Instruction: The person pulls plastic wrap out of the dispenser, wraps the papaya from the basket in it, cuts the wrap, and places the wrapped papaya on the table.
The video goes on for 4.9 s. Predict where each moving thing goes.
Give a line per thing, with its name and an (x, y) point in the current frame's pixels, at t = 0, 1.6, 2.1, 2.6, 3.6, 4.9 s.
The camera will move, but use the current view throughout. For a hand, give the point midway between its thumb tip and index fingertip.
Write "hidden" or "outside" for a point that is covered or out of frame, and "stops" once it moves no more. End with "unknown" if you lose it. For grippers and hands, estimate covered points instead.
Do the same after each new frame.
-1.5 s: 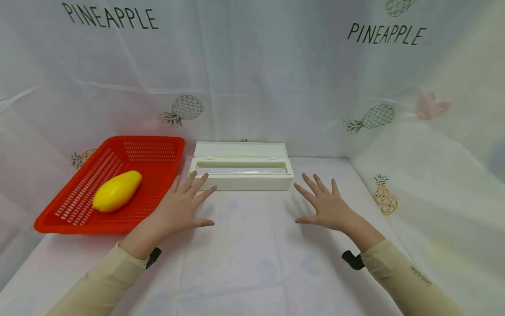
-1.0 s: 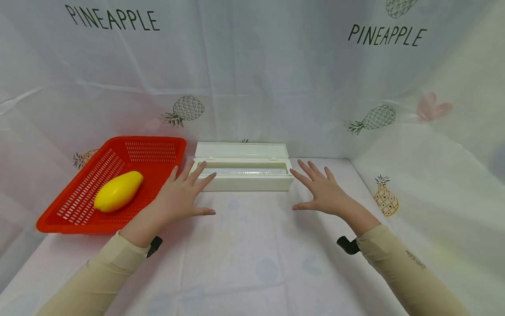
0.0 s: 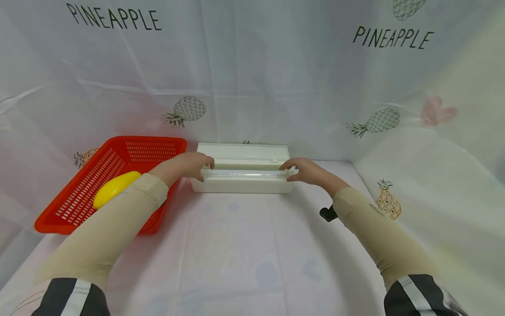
clear plastic wrap sheet: (245, 174) (244, 173) (243, 170) (243, 167) (245, 158) (246, 148)
right hand: (286, 177) (283, 171) (279, 168) (279, 162) (285, 149) (291, 128)

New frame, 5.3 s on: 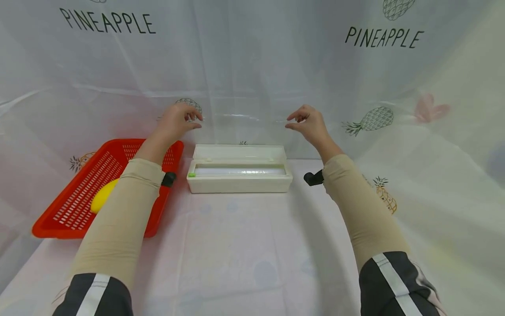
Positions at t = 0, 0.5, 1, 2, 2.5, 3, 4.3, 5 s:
clear plastic wrap sheet: (242, 145) (242, 140) (243, 136) (246, 133) (246, 138) (246, 150) (239, 214) (239, 229)
left hand: (199, 122) (198, 114) (195, 105) (195, 100) (192, 118) (180, 141) (172, 262) (180, 289)
right hand: (289, 121) (292, 112) (295, 103) (304, 96) (314, 112) (323, 131) (319, 240) (306, 270)

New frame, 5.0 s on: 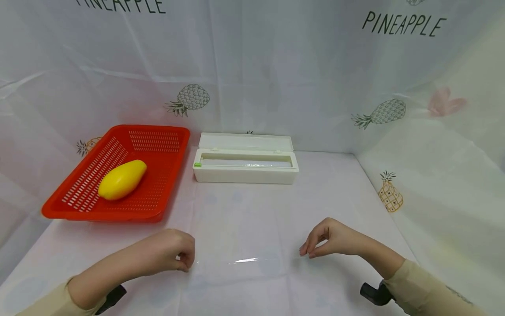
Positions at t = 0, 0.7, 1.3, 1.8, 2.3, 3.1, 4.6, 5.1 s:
yellow papaya: (122, 180) (122, 180) (122, 180) (122, 180) (122, 180) (122, 180) (132, 185) (138, 191)
left hand: (188, 275) (191, 280) (190, 282) (188, 258) (167, 197) (130, 174) (136, 187) (142, 189)
right hand: (313, 261) (302, 266) (299, 271) (296, 242) (281, 203) (257, 192) (248, 203) (245, 203)

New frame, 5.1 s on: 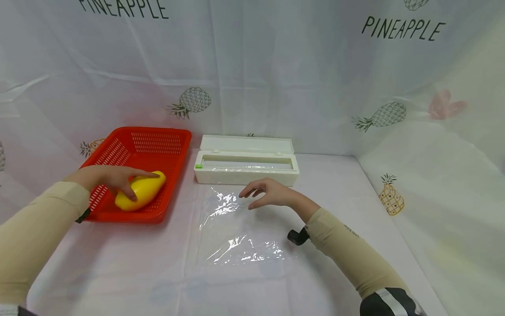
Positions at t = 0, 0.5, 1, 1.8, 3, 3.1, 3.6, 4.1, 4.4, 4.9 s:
yellow papaya: (140, 191) (147, 162) (190, 173) (235, 191) (248, 192) (248, 194) (247, 202) (247, 203) stops
left hand: (144, 190) (146, 160) (187, 173) (233, 195) (238, 188) (238, 191) (237, 200) (238, 202) (237, 204) (231, 207)
right hand: (245, 205) (243, 199) (242, 185) (249, 183) (266, 194) (266, 198) (264, 205) (263, 206) (264, 207) (268, 209)

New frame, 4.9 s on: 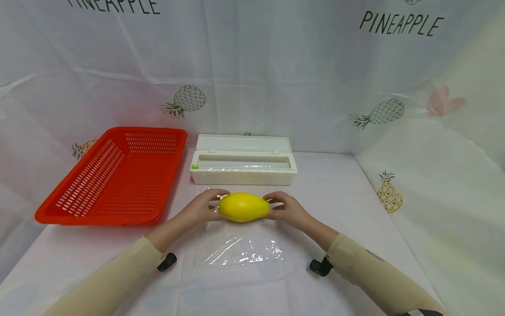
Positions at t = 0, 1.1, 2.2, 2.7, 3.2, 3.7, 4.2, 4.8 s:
clear plastic wrap sheet: (242, 227) (242, 227) (245, 225) (246, 222) (246, 204) (246, 197) stops
left hand: (228, 208) (204, 279) (194, 274) (194, 259) (194, 222) (198, 201) (205, 192) (209, 199)
right hand: (266, 209) (295, 266) (300, 259) (303, 245) (304, 209) (297, 187) (293, 183) (286, 194)

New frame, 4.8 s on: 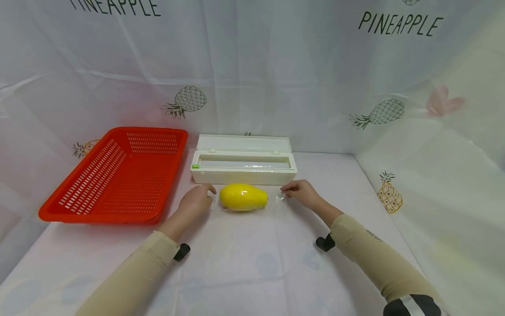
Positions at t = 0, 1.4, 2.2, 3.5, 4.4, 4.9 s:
left hand: (209, 198) (216, 200) (240, 199) (242, 197) stops
right hand: (285, 194) (256, 199) (251, 202) (248, 195) (251, 192) (247, 195)

